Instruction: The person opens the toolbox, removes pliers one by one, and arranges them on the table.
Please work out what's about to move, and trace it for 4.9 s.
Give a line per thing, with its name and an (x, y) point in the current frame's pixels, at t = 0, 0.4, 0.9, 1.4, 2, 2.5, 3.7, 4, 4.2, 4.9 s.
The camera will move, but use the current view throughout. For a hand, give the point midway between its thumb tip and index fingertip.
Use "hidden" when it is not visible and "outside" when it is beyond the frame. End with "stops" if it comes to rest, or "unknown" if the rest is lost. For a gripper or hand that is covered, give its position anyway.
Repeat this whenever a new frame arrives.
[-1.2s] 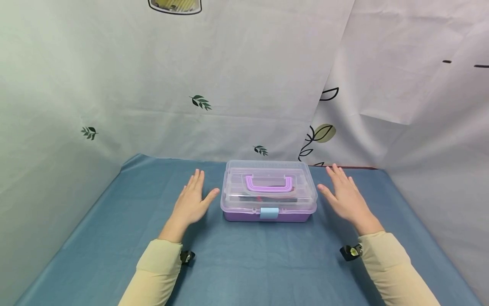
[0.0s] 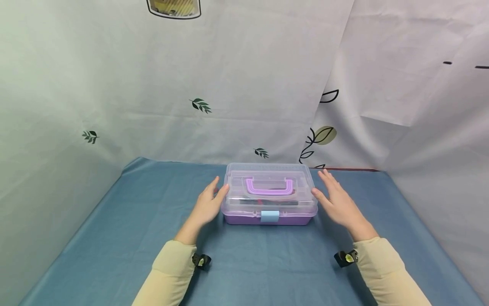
right hand: (314, 181) (312, 181) (306, 182) (298, 188) (292, 202) (280, 216) (273, 220) stops

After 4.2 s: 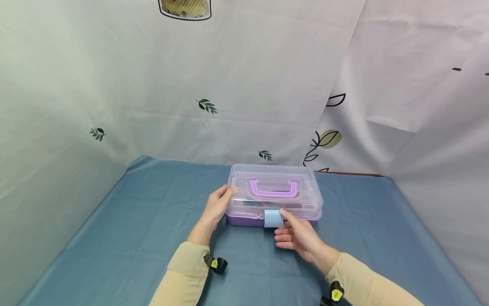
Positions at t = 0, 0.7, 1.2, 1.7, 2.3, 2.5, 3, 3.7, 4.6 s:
right hand: (277, 221) (277, 222) (277, 226) (277, 236) (276, 234) (277, 233) (278, 232) (304, 208) (309, 199)

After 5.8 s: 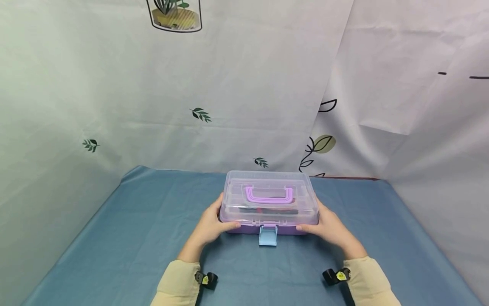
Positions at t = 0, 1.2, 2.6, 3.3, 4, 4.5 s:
left hand: (229, 208) (228, 206) (222, 200) (221, 194) (222, 189) (222, 185)
right hand: (301, 209) (303, 209) (312, 203) (313, 199) (314, 192) (314, 188)

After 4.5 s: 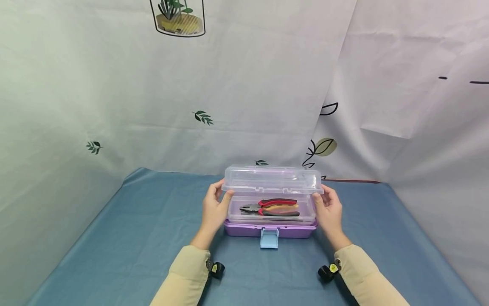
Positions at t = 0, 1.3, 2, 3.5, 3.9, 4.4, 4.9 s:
left hand: (224, 187) (226, 179) (225, 176) (226, 169) (224, 166) (222, 169) (220, 171)
right hand: (316, 191) (315, 183) (315, 179) (315, 171) (314, 169) (317, 167) (317, 171)

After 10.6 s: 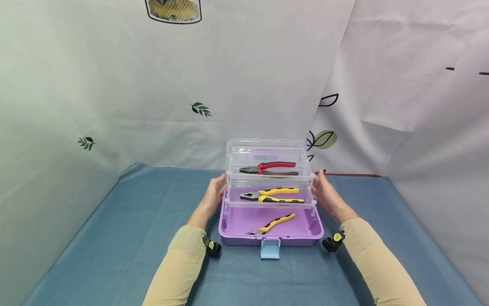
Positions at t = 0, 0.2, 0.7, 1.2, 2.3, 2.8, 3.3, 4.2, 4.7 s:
left hand: (220, 177) (219, 177) (218, 184) (219, 197) (220, 205) stops

